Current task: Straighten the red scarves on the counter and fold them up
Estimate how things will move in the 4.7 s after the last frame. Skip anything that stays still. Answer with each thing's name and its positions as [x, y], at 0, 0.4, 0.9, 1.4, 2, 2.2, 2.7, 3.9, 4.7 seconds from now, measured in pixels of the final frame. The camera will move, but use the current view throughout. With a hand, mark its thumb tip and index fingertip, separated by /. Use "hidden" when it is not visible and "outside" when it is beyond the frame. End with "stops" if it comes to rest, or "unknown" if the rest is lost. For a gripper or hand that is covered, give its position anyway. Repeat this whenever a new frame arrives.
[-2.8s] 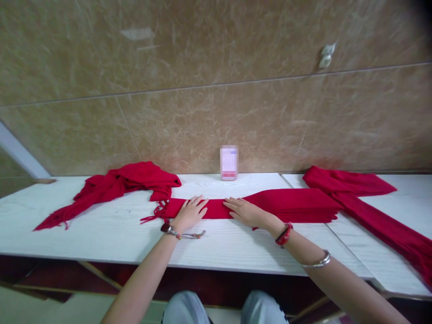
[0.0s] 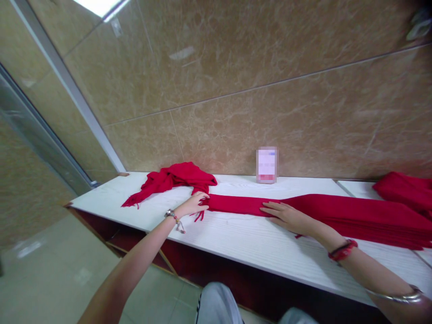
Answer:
left hand: [206, 206]/[209, 200] [184, 206]/[188, 208] [199, 207]/[206, 207] [200, 202]/[209, 201] [198, 204]/[207, 204] [188, 201]/[194, 201] [197, 206]/[205, 201] [193, 197]/[194, 199] [204, 206]/[205, 209]

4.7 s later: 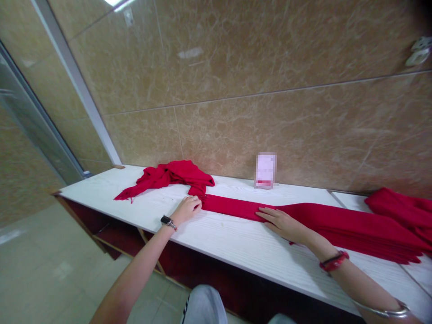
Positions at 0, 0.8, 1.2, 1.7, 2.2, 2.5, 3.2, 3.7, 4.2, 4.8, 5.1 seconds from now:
left hand: [200, 206]/[200, 209] [197, 205]/[205, 204] [195, 205]/[204, 202] [197, 204]/[204, 201] [196, 200]/[198, 200] [197, 199]/[202, 194] [197, 197]/[196, 198] [204, 202]/[207, 199] [204, 203]/[208, 198] [204, 205]/[207, 198] [190, 202]/[188, 197]

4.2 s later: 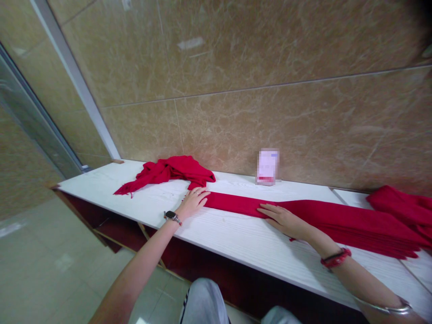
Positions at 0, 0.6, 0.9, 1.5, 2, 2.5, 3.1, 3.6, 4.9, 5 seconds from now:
red fringed scarf: [299, 212] [300, 213] [297, 211] [289, 209] [282, 209] [280, 209] [280, 209] [309, 198] [351, 217] [350, 217]
left hand: [205, 198]/[209, 194] [205, 201]/[208, 194] [190, 198]/[189, 193] [238, 201]/[241, 198] [247, 198]/[246, 198] [246, 196]/[247, 196] [238, 197]/[239, 195] [302, 147]/[303, 143] [321, 200]/[332, 203] [319, 206]/[333, 207]
right hand: [266, 219]/[257, 210] [265, 219]/[257, 209] [266, 220]/[257, 209] [260, 212]/[253, 212] [254, 208]/[252, 209] [247, 207]/[245, 207] [243, 205]/[240, 204] [331, 165]/[306, 156] [420, 231]/[384, 213] [419, 234]/[382, 216]

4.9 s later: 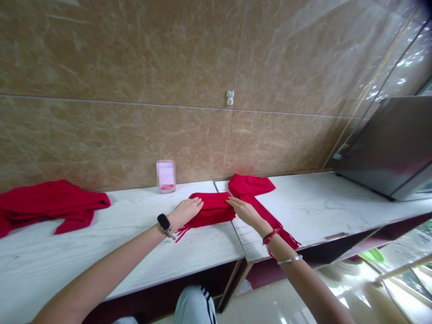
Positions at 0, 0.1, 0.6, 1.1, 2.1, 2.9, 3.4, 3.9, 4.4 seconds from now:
red fringed scarf: [211, 210] [211, 210] [211, 209] [209, 211] [209, 212] [209, 212] [210, 212] [209, 213] [199, 216]
left hand: [194, 205]/[202, 204] [194, 210]/[203, 206] [200, 205]/[209, 200] [206, 213]/[213, 204] [206, 216]/[215, 207] [217, 216]/[219, 203] [219, 210]/[219, 201] [217, 211]/[216, 201] [205, 214]/[207, 204]
right hand: [236, 206]/[226, 201] [236, 208]/[226, 202] [235, 206]/[229, 195] [238, 210]/[227, 200] [238, 207]/[226, 198] [240, 211]/[230, 198] [235, 210]/[229, 196] [231, 205]/[225, 202] [212, 213]/[209, 203]

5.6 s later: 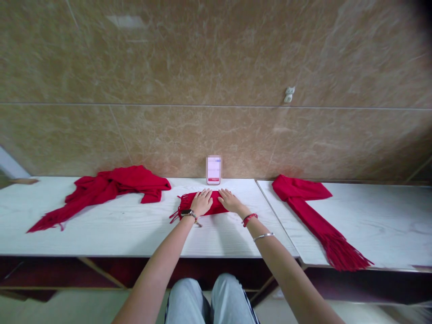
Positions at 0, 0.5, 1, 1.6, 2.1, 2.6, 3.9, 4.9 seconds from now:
red fringed scarf: [208, 202] [210, 201] [213, 203] [217, 207] [218, 206] [218, 205] [212, 217] [187, 214]
left hand: [212, 198]/[213, 191] [215, 213]/[219, 195] unknown

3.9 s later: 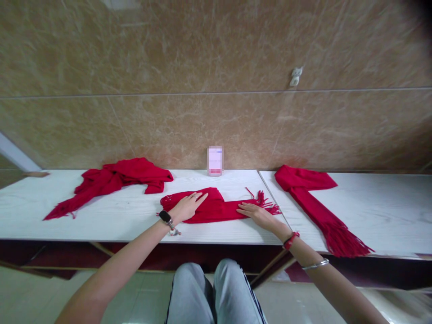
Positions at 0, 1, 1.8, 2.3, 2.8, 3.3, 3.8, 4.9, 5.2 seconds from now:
red fringed scarf: [213, 207] [189, 204] [186, 203] [187, 204] [184, 204] stops
left hand: [196, 211]/[208, 194] [127, 211]/[142, 198] [195, 209]/[199, 208] [194, 212]/[197, 214] [204, 208]/[206, 208] [221, 208]/[224, 199] stops
right hand: [248, 214]/[236, 210] [272, 208]/[257, 203] [265, 207]/[254, 203] [266, 211]/[257, 209] [263, 212]/[253, 210] [245, 207]/[242, 198] [265, 201]/[264, 193] [278, 195]/[271, 194] [278, 201]/[274, 202]

